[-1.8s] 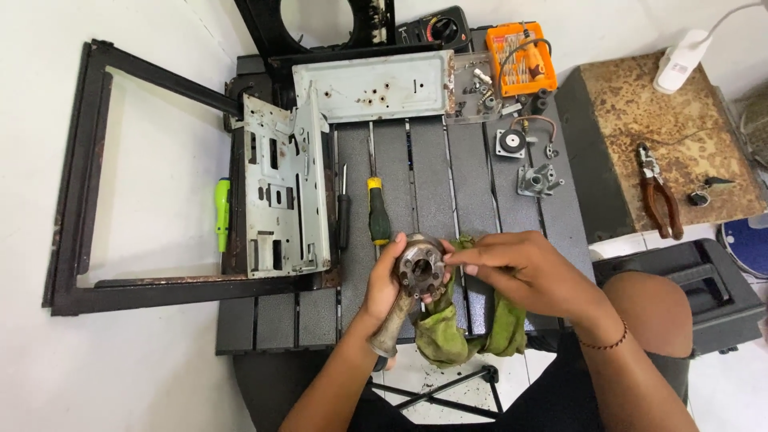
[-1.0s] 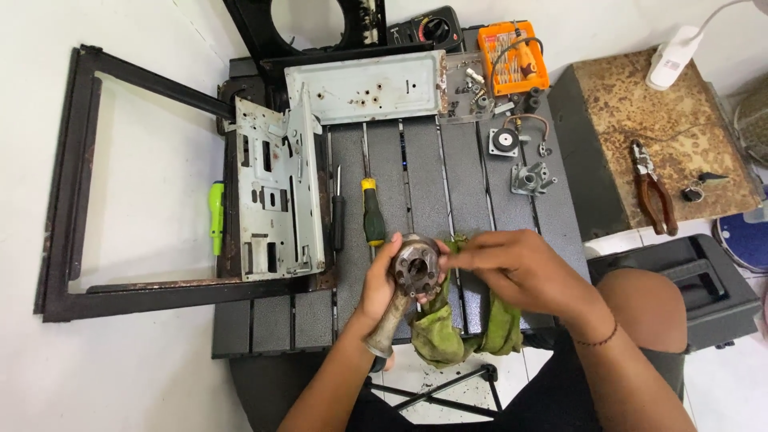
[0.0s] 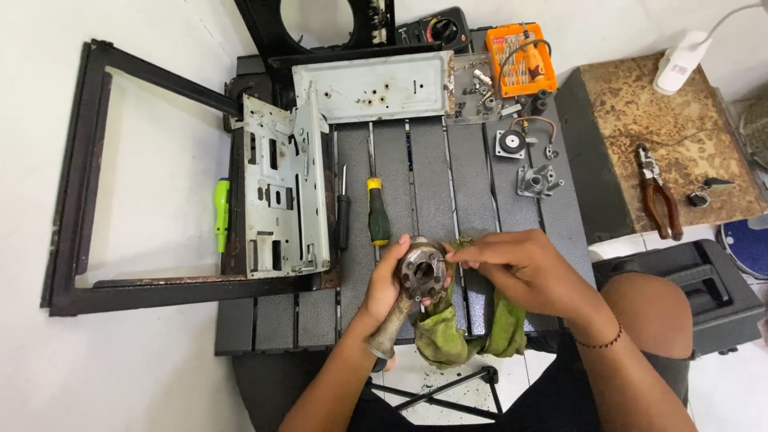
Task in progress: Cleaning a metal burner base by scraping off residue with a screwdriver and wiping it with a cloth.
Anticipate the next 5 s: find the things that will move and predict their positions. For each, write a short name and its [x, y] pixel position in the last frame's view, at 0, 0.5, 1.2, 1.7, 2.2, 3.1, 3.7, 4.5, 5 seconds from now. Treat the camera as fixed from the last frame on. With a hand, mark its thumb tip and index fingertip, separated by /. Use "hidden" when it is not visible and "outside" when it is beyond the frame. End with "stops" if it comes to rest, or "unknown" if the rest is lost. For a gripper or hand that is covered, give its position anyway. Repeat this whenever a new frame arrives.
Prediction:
thin metal screwdriver bit: [444, 259] [448, 266] [448, 273] [444, 267] [445, 265] [445, 271] [445, 275] [442, 267] [442, 259]
right hand: [478, 258]/[444, 255] [480, 262]/[446, 264] [486, 270]/[448, 273] [478, 264]/[443, 266] [482, 264]/[446, 264] [478, 269]/[452, 272] [477, 271]/[448, 275] [480, 268]/[446, 267] [482, 264]/[441, 261]

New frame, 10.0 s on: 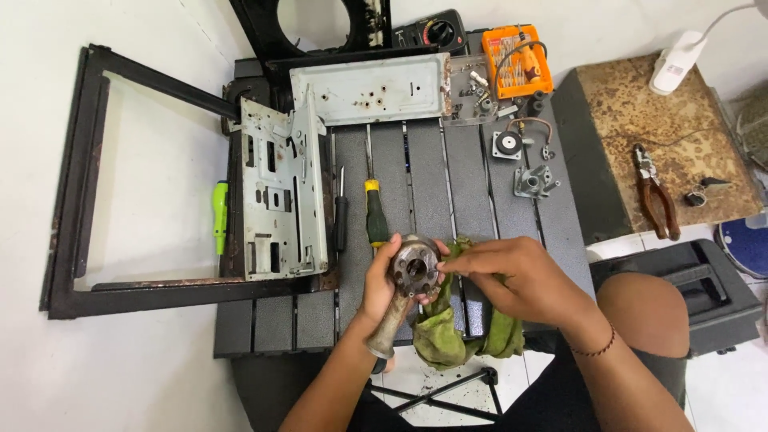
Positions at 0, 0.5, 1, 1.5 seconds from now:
thin metal screwdriver bit: [438, 269] [439, 262] [455, 236] [467, 215]
left hand: [395, 235]/[443, 248] [395, 233]/[443, 244] [405, 247]/[440, 246] [381, 235]/[435, 238]
right hand: [468, 266]/[438, 266] [471, 264]/[433, 262] [457, 268]/[429, 262] [482, 220]/[477, 217]

